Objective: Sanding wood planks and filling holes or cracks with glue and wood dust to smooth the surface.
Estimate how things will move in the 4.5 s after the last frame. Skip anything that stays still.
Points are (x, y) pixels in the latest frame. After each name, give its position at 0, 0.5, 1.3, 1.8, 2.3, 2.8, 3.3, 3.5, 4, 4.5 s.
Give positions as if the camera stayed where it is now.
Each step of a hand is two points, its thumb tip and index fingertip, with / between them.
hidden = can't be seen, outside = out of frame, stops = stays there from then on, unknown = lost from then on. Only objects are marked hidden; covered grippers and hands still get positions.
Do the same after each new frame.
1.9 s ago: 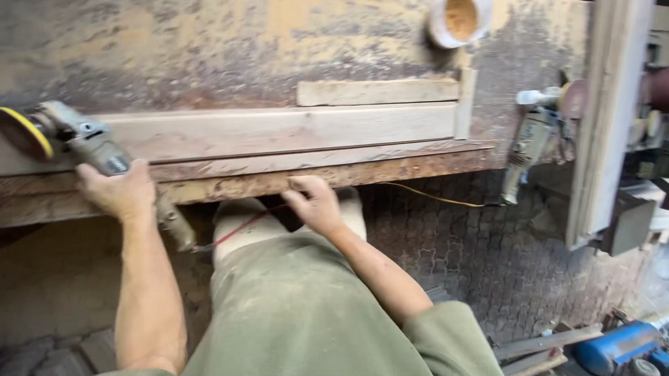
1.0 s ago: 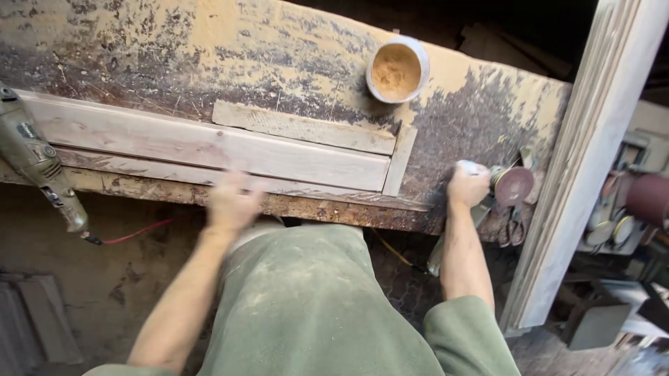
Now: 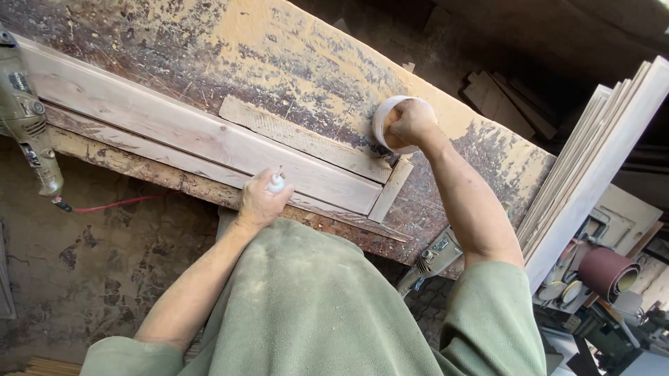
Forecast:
small white glue bottle: (276, 183) (272, 178) (178, 198) (170, 183) (186, 163) (184, 152) (203, 155) (194, 155) (188, 157) (86, 165)
left hand: (292, 187)/(283, 179) (288, 179)/(279, 173) (200, 199)/(191, 195) (195, 190)/(182, 183) (205, 170)/(197, 173) (200, 157)/(197, 166) (216, 163)/(215, 167) (206, 163)/(207, 168) (204, 163)/(199, 172) (128, 173)/(119, 184)
right hand: (392, 136)/(391, 131) (419, 125)/(416, 126) (321, 139)/(317, 140) (224, 155)/(234, 119) (253, 181)/(277, 140) (277, 188)/(305, 150) (274, 188)/(303, 149) (274, 187)/(302, 149) (277, 190)/(306, 151) (163, 188)/(152, 138)

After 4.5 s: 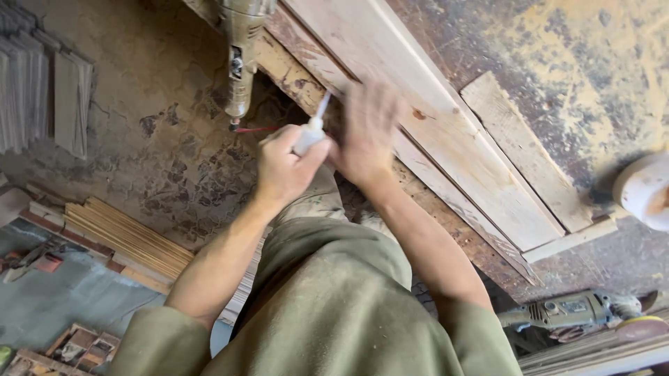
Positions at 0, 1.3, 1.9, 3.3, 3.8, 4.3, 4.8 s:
angle sander with yellow-rimmed pad and red cord: (245, 26) (245, 26) (245, 26) (232, 13) (320, 194) (439, 277) (456, 267)
small white glue bottle: (309, 137) (376, 144) (367, 141) (595, 298) stops
left hand: (328, 142)/(311, 149) (403, 156)/(390, 156) (400, 162)/(384, 159) (236, 136)/(231, 123) (262, 235)/(244, 220) (365, 273)/(351, 249) (397, 285)/(368, 263)
right hand: (324, 141)/(350, 86) (460, 228)/(520, 216) (447, 219)/(511, 210) (390, 228)/(407, 213) (315, 197)/(327, 183) (458, 273)/(458, 268) (467, 261)/(464, 247)

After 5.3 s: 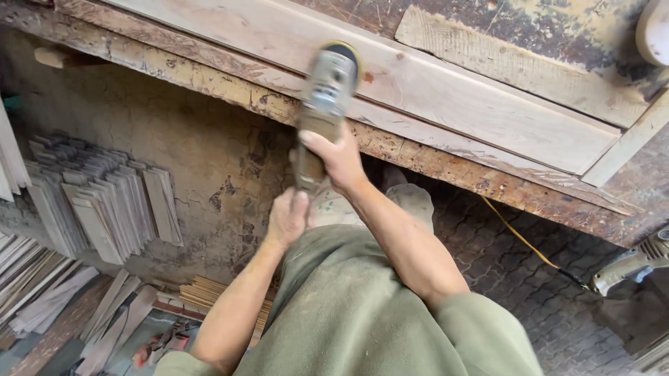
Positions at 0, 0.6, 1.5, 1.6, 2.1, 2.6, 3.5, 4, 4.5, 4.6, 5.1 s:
angle sander with yellow-rimmed pad and red cord: (321, 123) (348, 129) (428, 177) (433, 180) (391, 155) (398, 151) (39, 14) (26, 0) (167, 88) (231, 129) (382, 346)
left hand: (312, 195)/(314, 207) (327, 201)/(322, 205) (391, 222)/(371, 224) (392, 222)/(372, 224) (358, 216)/(343, 223) (360, 191)/(348, 195) (103, 103)/(131, 131) (78, 94)/(99, 121) (156, 144)/(157, 157) (197, 165)/(213, 160) (312, 268)/(338, 254)
right hand: (296, 136)/(311, 117) (326, 148)/(337, 129) (426, 180)/(421, 168) (436, 183)/(429, 170) (363, 171)/(371, 158) (405, 146)/(405, 144) (31, 33)/(53, 21) (50, 30)/(71, 15) (195, 104)/(206, 98) (269, 142)/(271, 137) (379, 329)/(402, 321)

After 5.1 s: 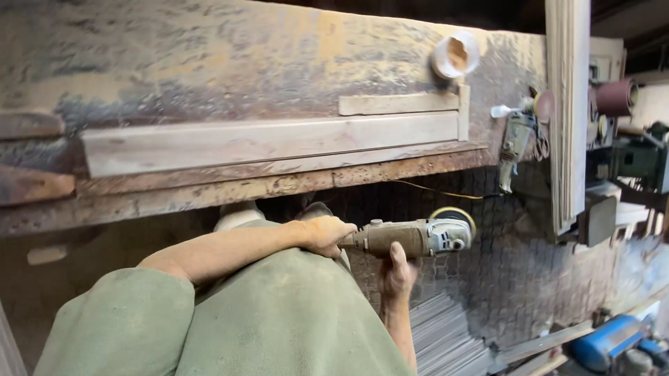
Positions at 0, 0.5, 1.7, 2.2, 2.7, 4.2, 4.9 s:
angle sander with yellow-rimmed pad and red cord: (402, 239) (498, 229) (340, 210) (321, 250) (367, 273) (461, 138) (483, 116)
pale wood plank with small knots: (282, 140) (294, 144) (9, 265) outside hidden hidden hidden
left hand: (336, 255)/(344, 239) (328, 146)/(309, 129) outside (11, 162)/outside (79, 193)/(36, 198) (362, 233)/(340, 233) (363, 255)/(348, 256)
right hand: (396, 244)/(404, 233) (494, 230)/(502, 218) (333, 227)/(338, 217) (306, 262)/(318, 247) (366, 288)/(376, 271) (474, 164)/(493, 145) (536, 167)/(541, 157)

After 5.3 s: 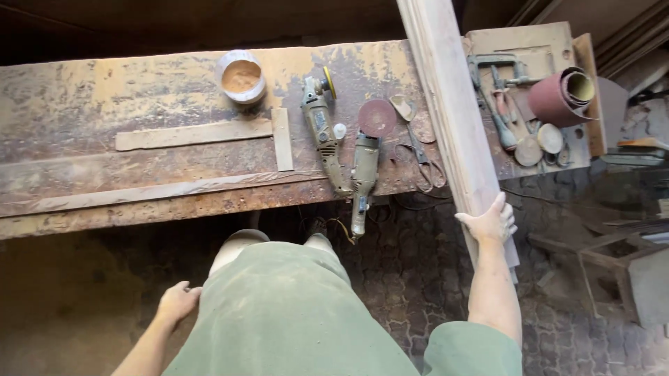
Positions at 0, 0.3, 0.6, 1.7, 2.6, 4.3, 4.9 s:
pale pinkish wood plank: (457, 99) (438, 83) (396, 110) (81, 200) (54, 206) hidden (40, 205)
left hand: (199, 289)/(187, 285) (198, 284)/(184, 282) (213, 273)/(207, 278) (89, 206)/(99, 218) (78, 217)/(76, 200) unknown
right hand: (457, 216)/(505, 193) (456, 217)/(484, 200) (420, 252)/(447, 230) (212, 200)/(210, 186) (224, 193)/(235, 179) outside (283, 293)/(294, 290)

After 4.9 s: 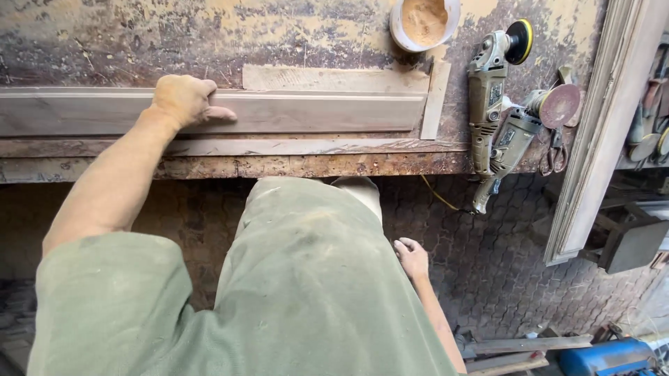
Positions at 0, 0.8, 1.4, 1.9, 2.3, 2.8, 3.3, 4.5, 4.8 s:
small white glue bottle: (506, 102) (506, 102) (506, 102) (511, 122) (511, 161) (407, 224) (371, 252) (310, 243) (337, 195)
pale pinkish wood plank: (178, 112) (185, 103) (214, 127) stops
left hand: (231, 118)/(208, 98) (255, 126)/(236, 107) (376, 161)/(362, 148) (415, 175)/(396, 171) (494, 184)/(487, 154) (415, 229)/(405, 219) (381, 267)/(368, 258) (315, 259)/(322, 253) (356, 210)/(347, 198)
right hand: (395, 243)/(401, 239) (400, 222)/(402, 220) (561, 177)/(564, 171) (562, 121)/(564, 116) (570, 163)/(573, 158) (436, 233)/(441, 225) (397, 280)/(397, 271) (380, 283)/(381, 265) (401, 227)/(404, 235)

